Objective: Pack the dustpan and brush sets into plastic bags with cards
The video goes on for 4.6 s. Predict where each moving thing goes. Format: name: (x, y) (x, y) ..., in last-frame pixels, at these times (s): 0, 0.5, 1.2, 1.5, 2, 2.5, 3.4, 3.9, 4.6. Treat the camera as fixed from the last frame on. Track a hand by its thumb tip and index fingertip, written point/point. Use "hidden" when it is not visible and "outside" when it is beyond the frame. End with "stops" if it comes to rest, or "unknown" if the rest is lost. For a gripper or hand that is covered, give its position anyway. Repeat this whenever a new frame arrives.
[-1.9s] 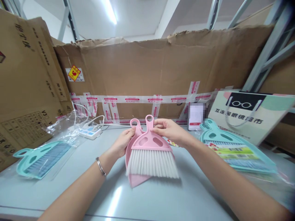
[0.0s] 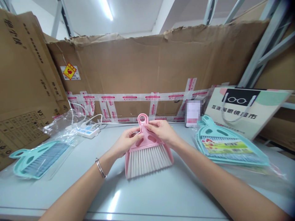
pink dustpan: (147, 152) (148, 144) (140, 130) (136, 127) (136, 129) (134, 126) (138, 124) (149, 132) (148, 135)
pink brush with white bristles: (147, 150) (147, 142) (138, 129) (135, 126) (135, 128) (133, 125) (136, 122) (147, 129) (145, 133)
yellow-green product card: (170, 133) (170, 133) (170, 133) (168, 132) (169, 135) (158, 135) (138, 127) (153, 133) (153, 135)
left hand: (146, 134)/(149, 129) (144, 135)/(145, 128) (132, 123)/(130, 117) (126, 120)/(125, 116) (128, 121)/(128, 117) (128, 120)/(129, 120) (137, 128)/(133, 120) (80, 132)/(74, 129) (67, 133)/(67, 136)
right hand: (143, 126)/(143, 130) (148, 121)/(149, 119) (164, 112)/(164, 112) (165, 137)/(168, 130) (166, 131)/(167, 127) (163, 115)/(167, 117) (145, 128)/(144, 126) (153, 135)/(154, 132) (152, 137)/(152, 135)

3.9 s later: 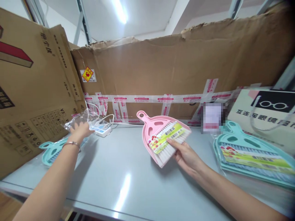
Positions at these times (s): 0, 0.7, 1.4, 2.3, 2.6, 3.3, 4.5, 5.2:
pink dustpan: (162, 135) (161, 139) (178, 125) (161, 143) (160, 144) (164, 137) (157, 139) (161, 137)
pink brush with white bristles: (160, 132) (158, 136) (176, 122) (158, 139) (158, 140) (161, 133) (156, 139) (159, 136)
yellow-green product card: (169, 137) (167, 139) (187, 125) (167, 143) (165, 144) (169, 140) (157, 141) (160, 135)
clear plastic bag: (81, 122) (77, 123) (148, 142) (143, 117) (150, 123) (157, 127) (157, 137) (160, 138)
left hand: (95, 129)/(90, 127) (84, 130)/(84, 133) (141, 150)/(139, 141) (142, 136)/(144, 137) (147, 141)/(150, 140) (158, 143)/(153, 136) (143, 143)/(148, 141) (145, 140)/(142, 140)
right hand: (167, 139)/(167, 135) (166, 141)/(165, 138) (184, 128)/(184, 121) (165, 144)/(164, 142) (164, 145)/(162, 143) (167, 141)/(166, 137) (169, 145)/(167, 141) (168, 141)/(168, 142)

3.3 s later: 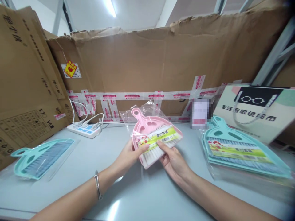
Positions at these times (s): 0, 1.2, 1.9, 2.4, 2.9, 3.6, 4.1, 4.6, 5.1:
pink dustpan: (153, 136) (147, 139) (151, 136) (149, 134) (149, 131) (149, 124) (150, 123) (150, 123) (145, 141)
pink brush with white bristles: (151, 132) (146, 139) (150, 135) (149, 133) (148, 130) (149, 123) (150, 121) (150, 122) (144, 139)
yellow-green product card: (159, 139) (147, 140) (150, 134) (149, 131) (148, 129) (148, 127) (148, 131) (149, 132) (146, 142)
clear plastic bag: (145, 126) (146, 137) (149, 138) (148, 138) (148, 137) (147, 129) (148, 128) (148, 130) (146, 150)
left hand: (147, 142)/(143, 136) (132, 143)/(138, 140) (135, 140)/(132, 140) (134, 140)/(128, 142) (138, 147)/(140, 138) (135, 140)/(125, 124) (131, 135)/(128, 126) (131, 137)/(128, 130) (133, 137)/(131, 138)
right hand: (157, 140)/(157, 136) (160, 144)/(157, 140) (158, 139)/(158, 140) (160, 144)/(159, 140) (160, 137)/(163, 144) (158, 139)/(163, 128) (165, 134)/(166, 128) (167, 134)/(168, 127) (161, 137)/(160, 131)

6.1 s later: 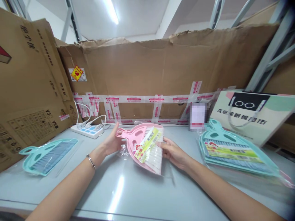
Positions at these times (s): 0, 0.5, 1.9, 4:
pink dustpan: (144, 145) (158, 138) (139, 153) (125, 135)
pink brush with white bristles: (143, 143) (156, 136) (143, 150) (152, 140)
yellow-green product card: (148, 145) (159, 137) (175, 145) (175, 145)
clear plastic bag: (145, 150) (100, 119) (87, 132) (87, 132)
right hand: (156, 144)/(154, 139) (166, 138)/(165, 134) (134, 138)/(138, 138) (249, 148)/(259, 149)

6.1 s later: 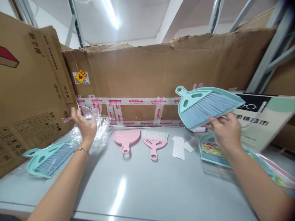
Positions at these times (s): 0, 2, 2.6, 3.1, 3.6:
teal dustpan: (207, 107) (130, 136) stops
teal brush with blue bristles: (204, 104) (156, 140) stops
clear plastic bag: (92, 126) (92, 134) (92, 134) (92, 134) hidden
teal dustpan: (217, 153) hidden (152, 143) (142, 130) (177, 128)
teal brush with blue bristles: (216, 152) hidden (150, 140) (140, 128) (175, 125)
yellow-green product card: (213, 149) hidden (152, 145) (145, 133) (184, 126)
clear plastic bag: (219, 161) hidden (155, 151) (144, 135) (95, 130)
left hand: (96, 117)/(85, 109) (129, 134)/(134, 132) (141, 131)/(140, 128) (131, 127)/(128, 130) (95, 119)/(85, 119)

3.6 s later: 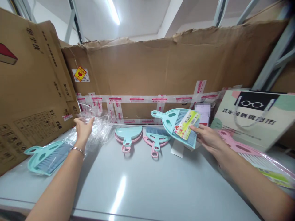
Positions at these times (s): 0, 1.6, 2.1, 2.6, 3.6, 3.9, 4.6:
teal dustpan: (180, 126) (130, 132) stops
teal brush with blue bristles: (177, 123) (155, 136) (158, 135) stops
yellow-green product card: (187, 124) (189, 137) (189, 137) (189, 137) (189, 137) hidden hidden
clear plastic bag: (96, 128) (86, 141) (86, 141) (86, 141) (86, 141) hidden hidden
pink dustpan: (247, 157) (247, 157) hidden hidden (151, 125) (188, 124) (148, 135)
pink brush with white bristles: (244, 155) (244, 155) hidden hidden (150, 122) (185, 121) (150, 130)
yellow-green product card: (272, 175) (272, 175) hidden hidden (160, 129) (196, 126) (188, 144)
clear plastic bag: (260, 166) (260, 166) hidden hidden (151, 129) (98, 120) (92, 138)
left hand: (95, 117)/(85, 117) (124, 139)/(130, 136) (121, 126)/(128, 122) (134, 126)/(137, 122) (132, 119)/(129, 124) (99, 117)/(87, 114) (143, 127)/(140, 121)
right hand: (187, 127)/(187, 124) (168, 138)/(160, 136) unknown

